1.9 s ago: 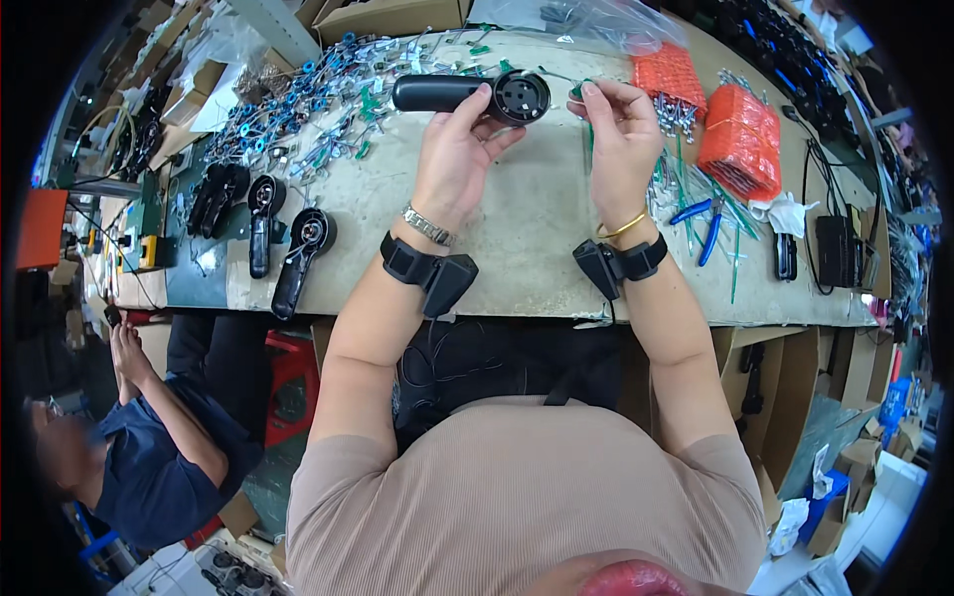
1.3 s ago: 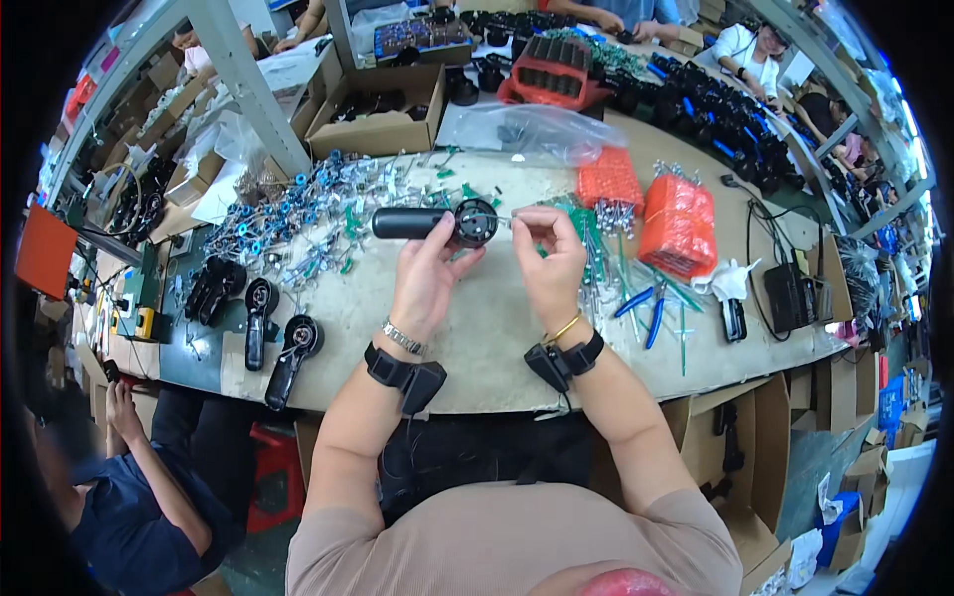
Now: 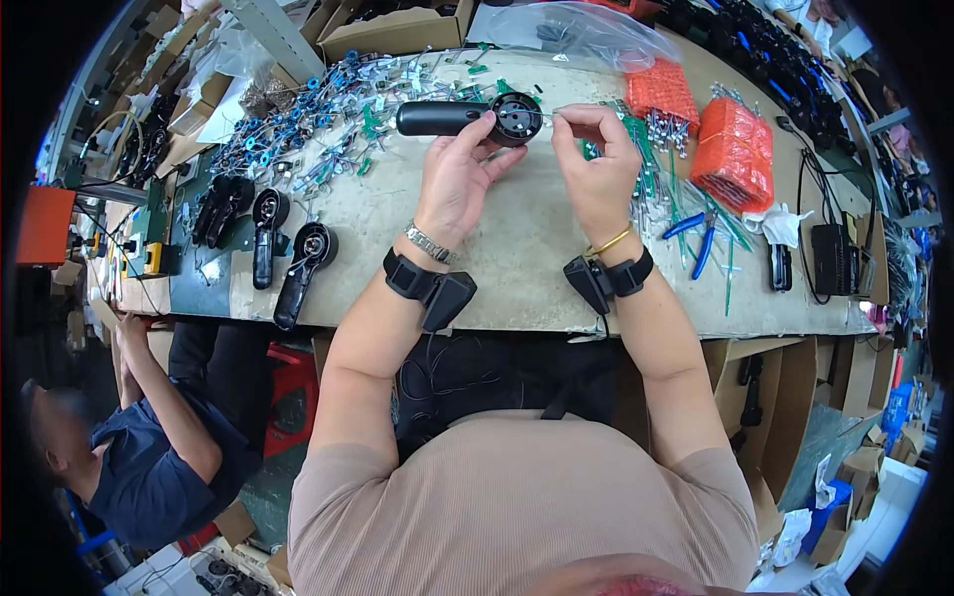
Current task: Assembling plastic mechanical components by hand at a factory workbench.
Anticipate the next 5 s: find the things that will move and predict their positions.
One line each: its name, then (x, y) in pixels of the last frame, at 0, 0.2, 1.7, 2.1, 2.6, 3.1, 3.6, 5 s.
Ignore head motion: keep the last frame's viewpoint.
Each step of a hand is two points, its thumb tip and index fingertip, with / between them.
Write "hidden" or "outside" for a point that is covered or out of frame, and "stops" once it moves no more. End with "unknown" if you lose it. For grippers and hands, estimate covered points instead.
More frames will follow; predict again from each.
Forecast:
black plastic fan housing: (470, 118) (464, 119) (453, 121) (460, 121) (469, 113) (477, 118) (469, 115) (531, 162)
small green circuit board with wires: (589, 149) (588, 148) (530, 142) (539, 132) (535, 128) (532, 131) (522, 122) (542, 121)
left hand: (486, 116)/(502, 119) (490, 118)/(499, 119) (483, 128)/(482, 126) (491, 128)/(488, 128) (509, 132)/(501, 116) (518, 137)/(512, 120) (509, 131)/(505, 115) (522, 148)/(534, 119)
right hand: (557, 121)/(565, 114) (554, 124)/(561, 118) (531, 143)/(534, 132) (537, 133)/(542, 123) (543, 122)/(544, 112) (540, 124)/(538, 114) (530, 137)/(529, 117) (554, 115)/(547, 107)

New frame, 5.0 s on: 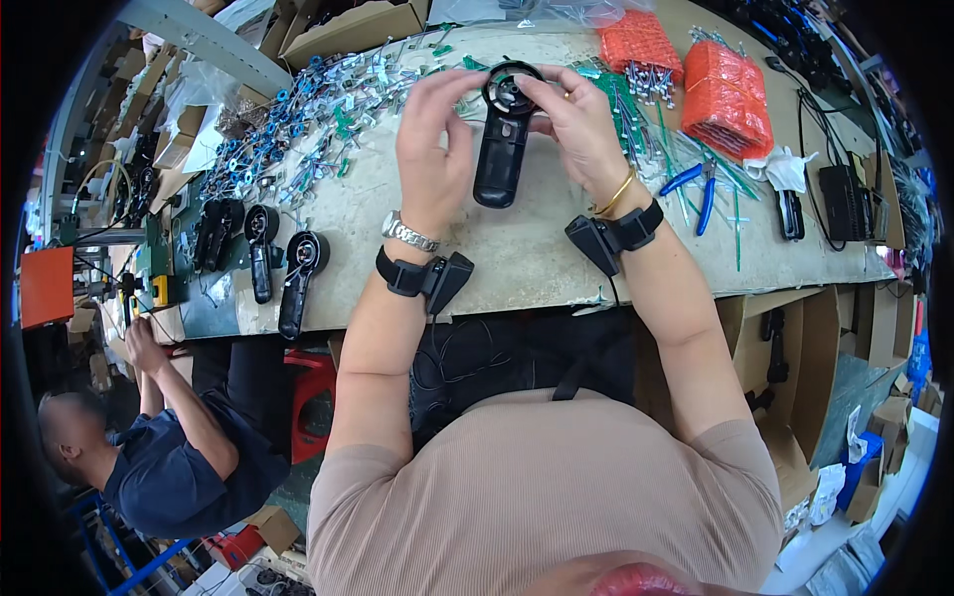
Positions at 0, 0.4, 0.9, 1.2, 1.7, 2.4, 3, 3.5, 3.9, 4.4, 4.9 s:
black plastic fan housing: (505, 134) (495, 130) (491, 128) (485, 114) (477, 108) (499, 117) (484, 127) (485, 137) (497, 140) (485, 155) (485, 159)
small green circuit board with wires: (510, 91) (499, 93) (496, 94) (495, 93) (490, 94) (517, 84) (499, 89) (492, 98) (495, 98) hidden hidden
small motor coil with wires: hidden hidden hidden hidden hidden hidden hidden (348, 85) (449, 110) (467, 116) (468, 119)
left hand: (491, 121)/(496, 90) (493, 118)/(483, 106) (490, 121)/(481, 110) (492, 121)/(482, 115) (486, 121)/(473, 118) (441, 98)/(432, 92) (316, 105)/(314, 104) (363, 91)/(351, 82) (445, 117)/(441, 87) (472, 126)/(467, 85) (474, 127)/(476, 86)
right hand: (520, 82)/(514, 76) (511, 85)/(513, 72) (509, 88)/(515, 70) (508, 88)/(515, 68) (504, 93)/(511, 72) (519, 82)/(531, 64) (504, 87)/(511, 68) (499, 96)/(502, 74) (507, 96)/(503, 75) (496, 112)/(487, 92) (490, 115)/(484, 92)

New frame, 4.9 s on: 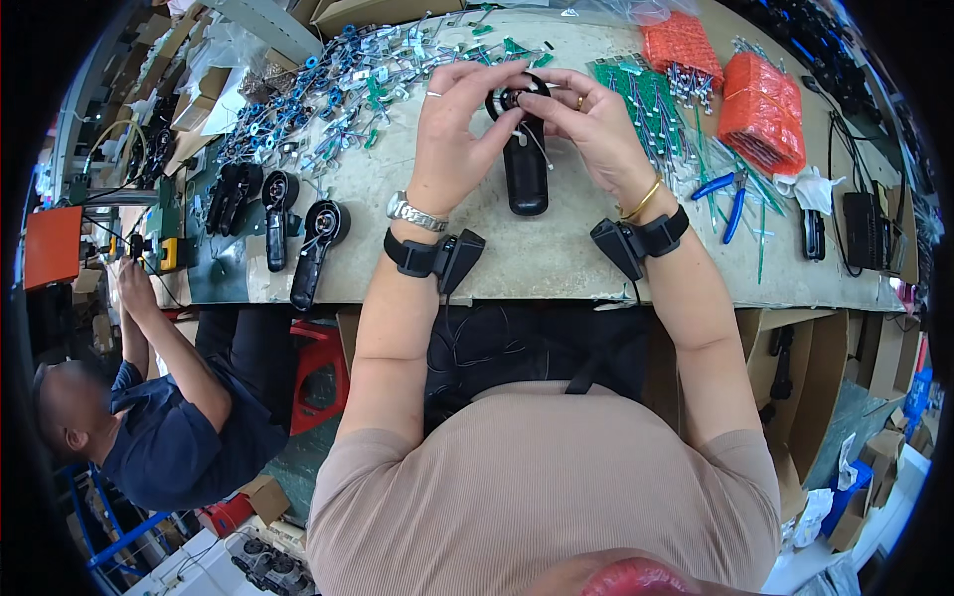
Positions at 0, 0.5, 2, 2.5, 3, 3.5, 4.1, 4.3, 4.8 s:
black plastic fan housing: (523, 143) (523, 139) (510, 120) (516, 118) (509, 120) (527, 138) (509, 125) (407, 126) (239, 253)
small motor coil with wires: (510, 100) (517, 98) (489, 85) (491, 83) (492, 83) (524, 98) (491, 87) (377, 81) (232, 228)
left hand: (516, 109)/(523, 68) (505, 95)/(504, 78) (483, 82)/(470, 72) (483, 82)/(469, 69) (485, 83)/(472, 66) (512, 97)/(505, 77) (490, 85)/(479, 64) (369, 83)/(357, 55) (227, 225)/(225, 223)
right hand: (533, 99)/(527, 75) (533, 97)/(527, 73) (522, 117)/(518, 80) (526, 116)/(519, 101) (521, 118)/(517, 104) (537, 93)/(540, 71) (562, 73)/(552, 63) (570, 65)/(557, 59) (559, 71)/(548, 65)

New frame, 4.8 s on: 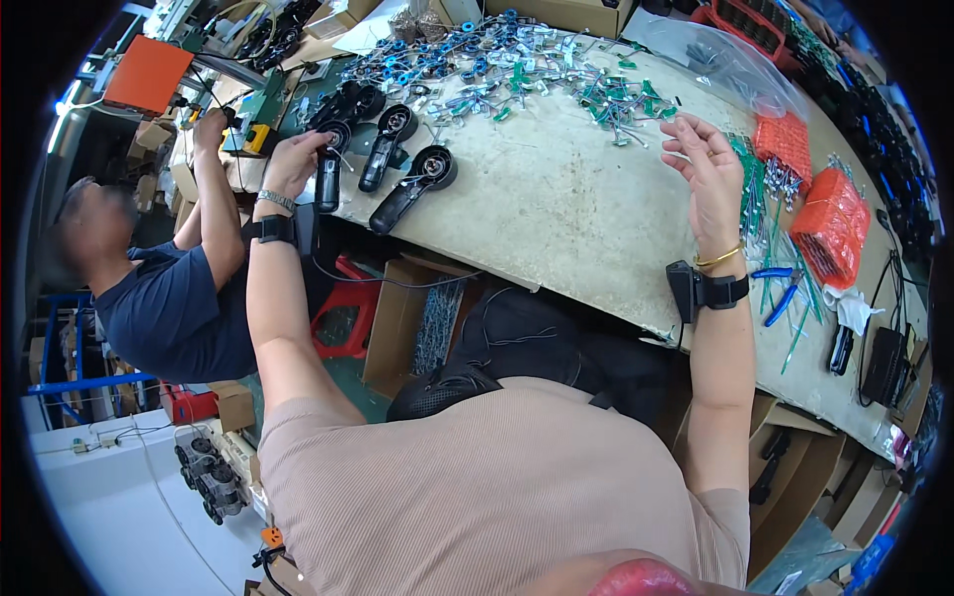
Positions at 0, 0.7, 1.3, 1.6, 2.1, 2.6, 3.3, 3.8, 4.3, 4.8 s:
left hand: (331, 134)/(328, 132) (342, 138)/(342, 132) (493, 148)/(495, 126) (611, 112)/(613, 94) (616, 104)/(608, 87) (676, 264)/(699, 234) (641, 342)/(679, 299) stops
right hand: (684, 126)/(675, 117) (678, 128)/(671, 119) (679, 126)/(671, 118) (681, 119)/(673, 111) (921, 386)/(922, 366) (791, 418)/(790, 416) unknown

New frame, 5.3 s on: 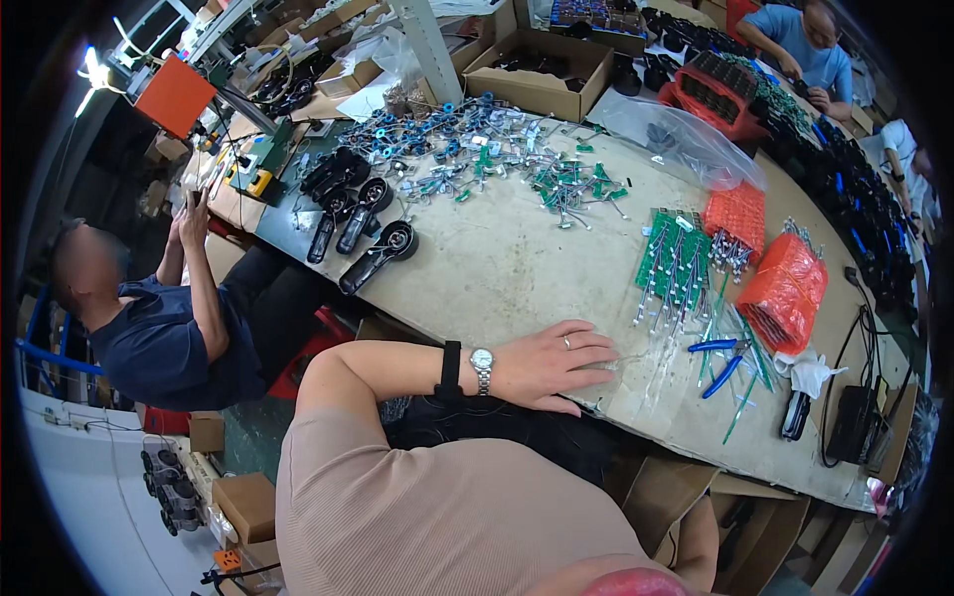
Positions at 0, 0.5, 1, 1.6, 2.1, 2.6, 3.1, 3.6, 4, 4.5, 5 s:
bunch of black plastic fan housings: hidden (705, 509) (785, 532) (579, 180) stops
bunch of black plastic fan housings: hidden hidden hidden hidden hidden (670, 581) (670, 581) (671, 571) (679, 581) (688, 575) (673, 574)
left hand: (577, 414)/(610, 376) (572, 405)/(606, 370) (581, 411)/(614, 373) (549, 377)/(565, 345) (546, 378)/(560, 351) (537, 356)/(555, 345) (569, 382)/(593, 373) (565, 384)/(587, 368) unknown

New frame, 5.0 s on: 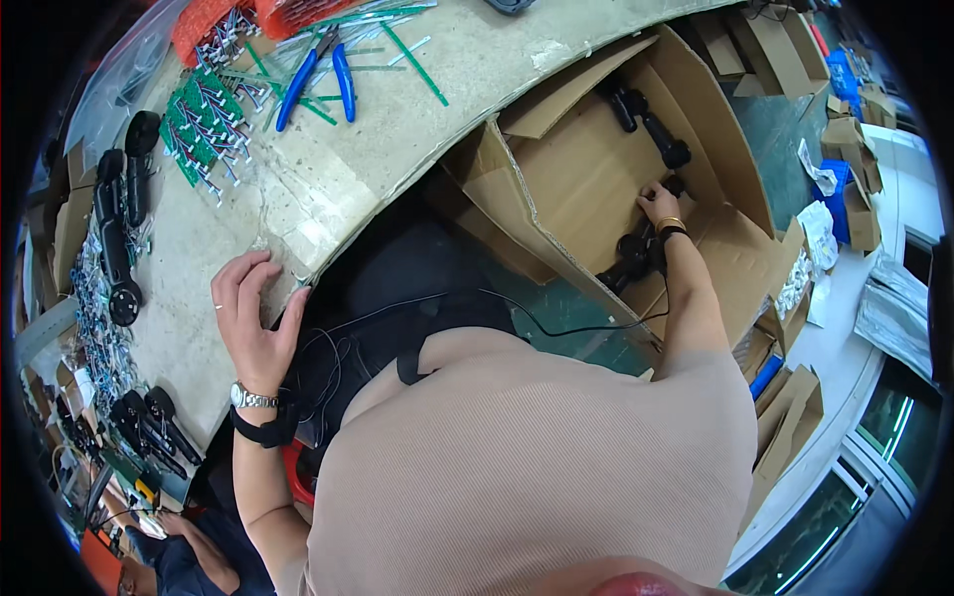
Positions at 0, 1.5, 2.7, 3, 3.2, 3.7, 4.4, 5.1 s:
bunch of black plastic fan housings: (653, 216) (662, 259) hidden hidden hidden hidden (736, 216) (109, 164)
left hand: (299, 290)/(275, 268) (295, 297)/(276, 271) (319, 274)/(287, 256) (318, 285)/(287, 268) (317, 285)/(285, 266) (282, 285)/(257, 253) (186, 271)/(173, 253) (121, 261)/(132, 244)
right hand: (637, 205)/(647, 185) (651, 219)/(652, 217) (554, 128)/(539, 118) (612, 188)/(601, 172) (628, 213)/(619, 196) (654, 249)/(658, 230) (766, 146)/(763, 136) (100, 97)/(110, 93)

